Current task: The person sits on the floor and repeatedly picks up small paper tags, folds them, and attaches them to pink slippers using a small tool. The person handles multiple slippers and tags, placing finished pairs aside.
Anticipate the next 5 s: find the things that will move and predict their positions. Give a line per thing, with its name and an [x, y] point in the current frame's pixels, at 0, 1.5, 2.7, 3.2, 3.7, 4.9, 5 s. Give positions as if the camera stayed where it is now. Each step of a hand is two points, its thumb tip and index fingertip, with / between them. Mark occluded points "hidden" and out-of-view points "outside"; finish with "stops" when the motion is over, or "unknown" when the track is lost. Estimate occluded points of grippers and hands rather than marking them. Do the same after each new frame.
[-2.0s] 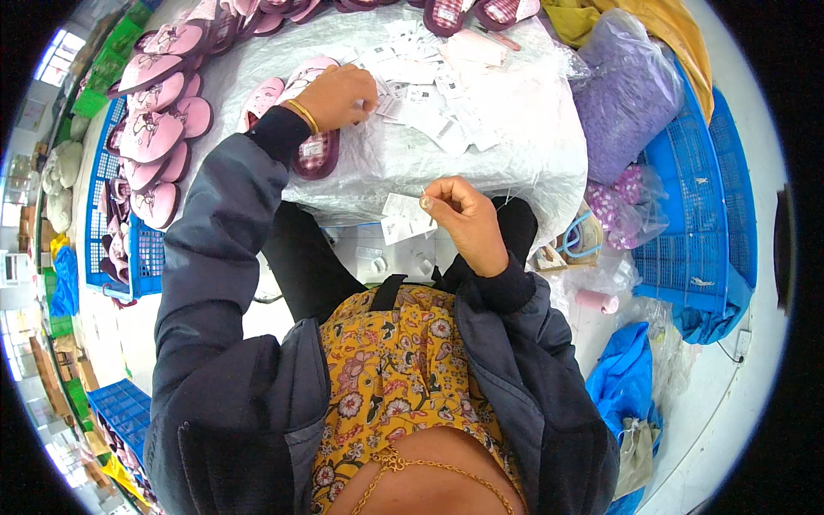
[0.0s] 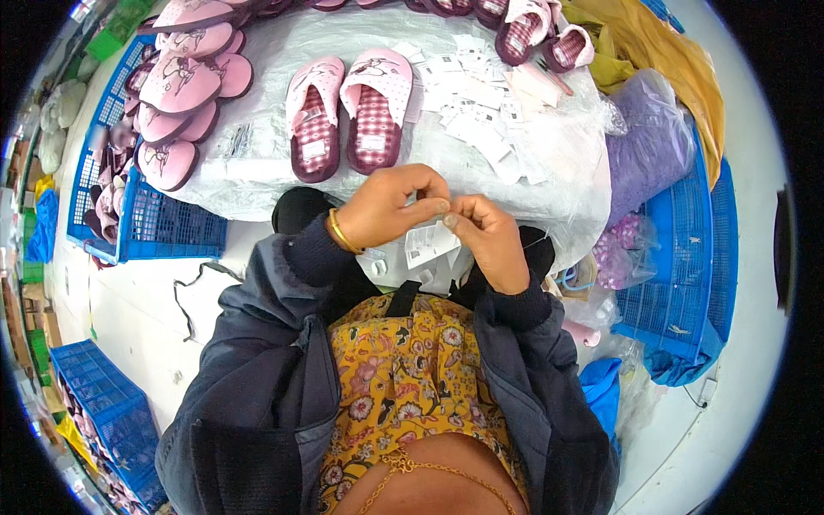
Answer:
pair of pink slippers: [346, 113] [369, 125] [362, 127] [362, 121] stops
bunch of paper tags: [430, 243] [379, 223] [389, 218] stops
left hand: [435, 206]/[437, 196] [375, 107]/[382, 105] [374, 83]/[377, 78] [340, 116]/[355, 106] [347, 120]/[368, 105] stops
right hand: [447, 221]/[448, 215] [392, 128]/[402, 114] [386, 105]/[388, 97] [379, 124]/[383, 109] [380, 118]/[373, 103] [384, 119]/[380, 104] [384, 120]/[381, 104]

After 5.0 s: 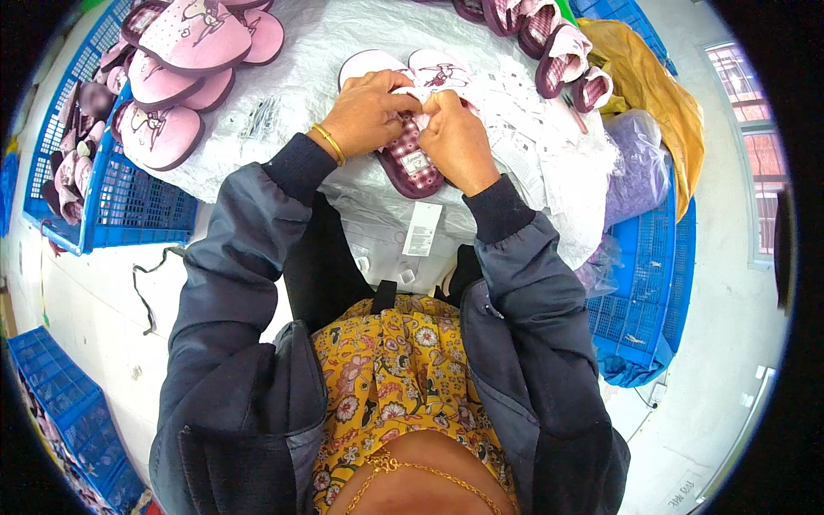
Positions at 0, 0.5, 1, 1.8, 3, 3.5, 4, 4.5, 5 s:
pair of pink slippers: [409, 122] [409, 122] [410, 121] [408, 124] [423, 122] [430, 125] [420, 105] stops
bunch of paper tags: [421, 229] [422, 229] [420, 229] [418, 230] [491, 191] [455, 148] [447, 155] [452, 146] [452, 147]
left hand: [393, 121]/[415, 107] [394, 121]/[414, 109] [406, 117]/[413, 105] [401, 108]/[404, 99] [415, 101]/[415, 93] [408, 71]/[417, 83] [423, 129]/[429, 122] [446, 136]/[446, 131] [446, 139]/[446, 134]
right hand: [431, 128]/[433, 112] [431, 124]/[428, 108] [423, 118]/[424, 109] [425, 122]/[428, 111] [493, 196]/[503, 192] [461, 155]/[469, 133] [450, 150]/[451, 144] [459, 144]/[460, 140] [460, 145]/[459, 141]

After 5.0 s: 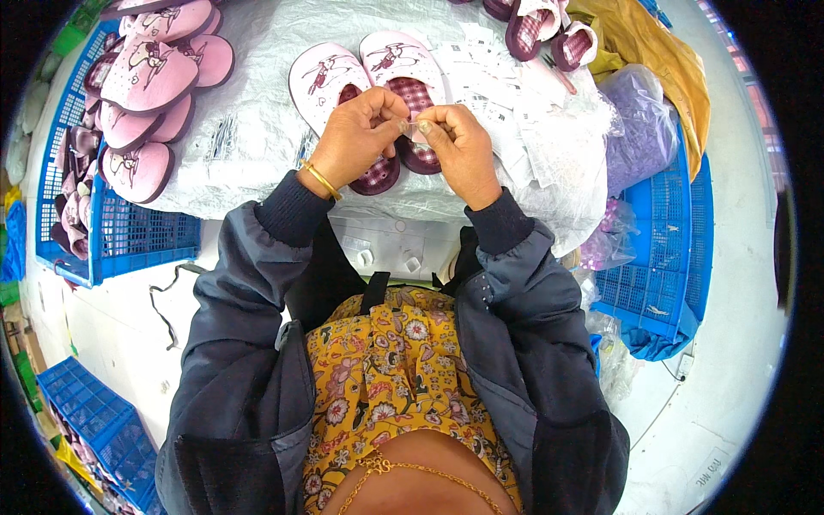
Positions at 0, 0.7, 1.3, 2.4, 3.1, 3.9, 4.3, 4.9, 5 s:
pair of pink slippers: [368, 93] [368, 93] [368, 93] [363, 106] [566, 31] [554, 15] [548, 8] stops
pair of pink slippers: [550, 33] [550, 33] [550, 33] [550, 33] [550, 33] [558, 29] [397, 73] [340, 115] [340, 115]
left hand: [404, 123]/[404, 118] [406, 123]/[405, 117] [404, 125]/[403, 122] [288, 113]/[282, 104] [291, 127]/[287, 114] [282, 129]/[279, 117] [356, 132]/[325, 83] [253, 123]/[248, 111] [254, 124]/[248, 112]
right hand: [424, 127]/[423, 123] [424, 126]/[423, 122] [420, 134]/[419, 130] [393, 86]/[397, 70] [569, 30]/[581, 34] [565, 27]/[573, 23] [424, 65]/[421, 44] [496, 83]/[500, 72] [533, 84]/[538, 75]

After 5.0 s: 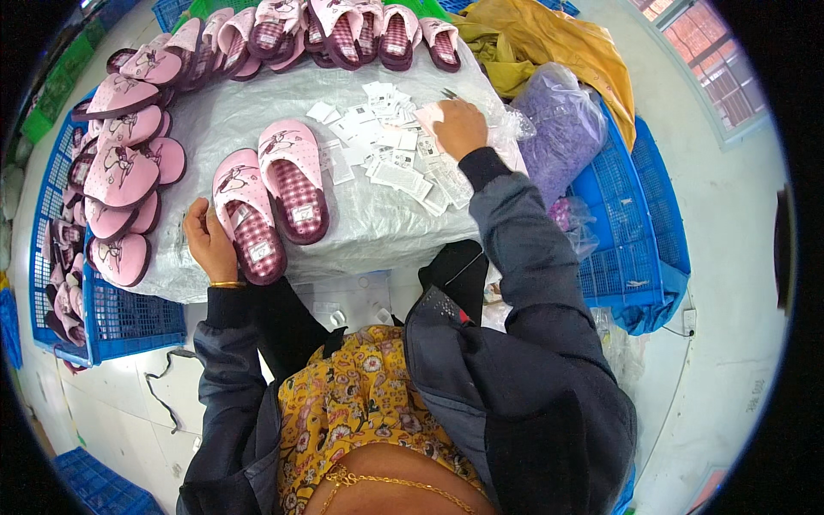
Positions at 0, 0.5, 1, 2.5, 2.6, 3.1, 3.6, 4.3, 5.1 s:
pale pink paper tag: hidden [439, 123] [431, 121] [466, 180] [490, 188] [491, 200] [500, 208] [491, 237] [483, 238]
left hand: [210, 211]/[204, 201] [206, 211]/[203, 203] [186, 223]/[175, 215] [467, 162]/[471, 162] [492, 168]/[493, 175] [502, 185]/[487, 186] [504, 197]/[492, 198] [476, 222]/[475, 228] [473, 234]/[474, 235]
right hand: [438, 120]/[441, 110] [450, 119]/[454, 122] [446, 113]/[446, 115] [479, 280]/[482, 263] [467, 284]/[464, 264] [480, 294]/[483, 286] [515, 280]/[512, 279] [496, 268]/[493, 271] [494, 266]/[493, 269]

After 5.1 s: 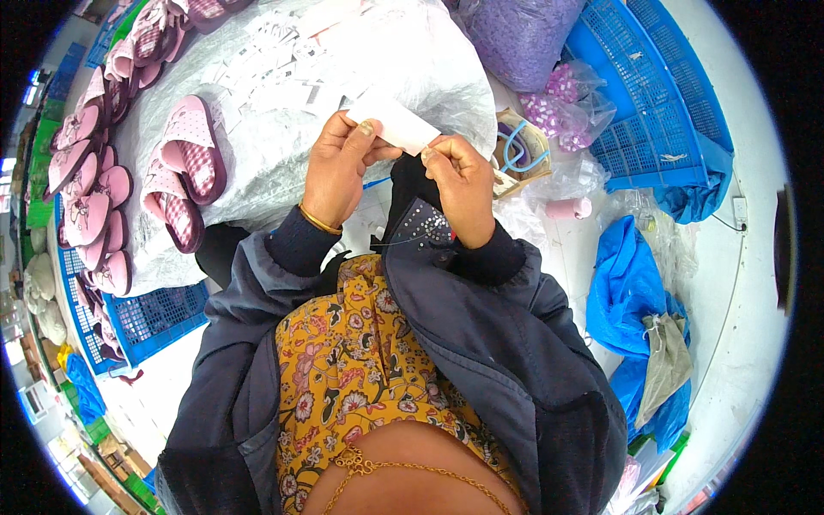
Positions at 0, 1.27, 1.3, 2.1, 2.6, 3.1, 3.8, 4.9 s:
pale pink paper tag: [397, 124] [391, 162] [381, 163] hidden hidden hidden hidden hidden
white barcode tag: hidden hidden hidden hidden hidden [245, 90] [248, 82] [229, 77]
left hand: [370, 124]/[374, 124] [351, 175]/[349, 168] [343, 176]/[341, 169] [266, 114]/[274, 108] [230, 90]/[233, 82] [231, 89]/[234, 68] [241, 82]/[226, 77] [224, 69]/[210, 66]
right hand: [425, 154]/[427, 157] [436, 160]/[438, 147] [447, 148]/[450, 136] [346, 184]/[342, 186] [365, 180]/[362, 183] [369, 175]/[366, 179] stops

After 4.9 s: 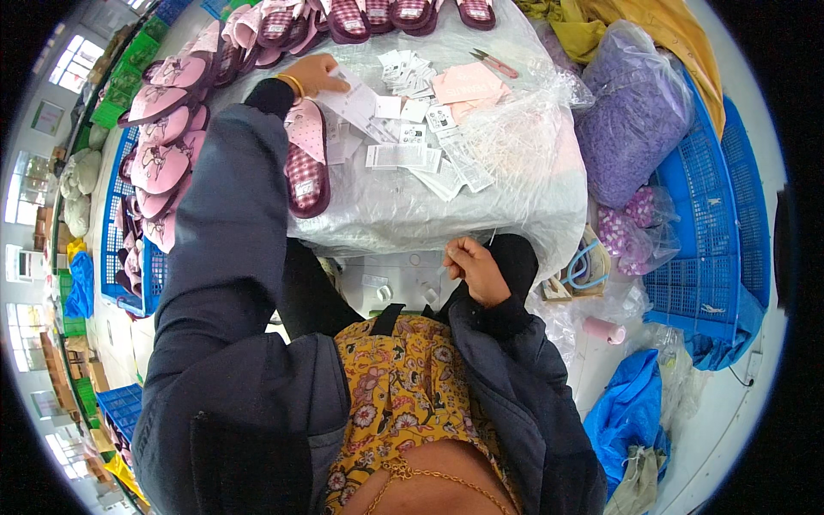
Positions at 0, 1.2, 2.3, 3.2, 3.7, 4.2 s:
white barcode tag: [349, 98] [383, 120] [397, 260] [394, 267] stops
left hand: [347, 89]/[333, 78] [378, 87]/[383, 88] [393, 243]/[389, 244] [384, 236]/[398, 243] [404, 242]/[406, 249] [399, 245]/[402, 251]
right hand: [450, 249]/[445, 252] [450, 249]/[444, 252] [420, 238]/[425, 230] stops

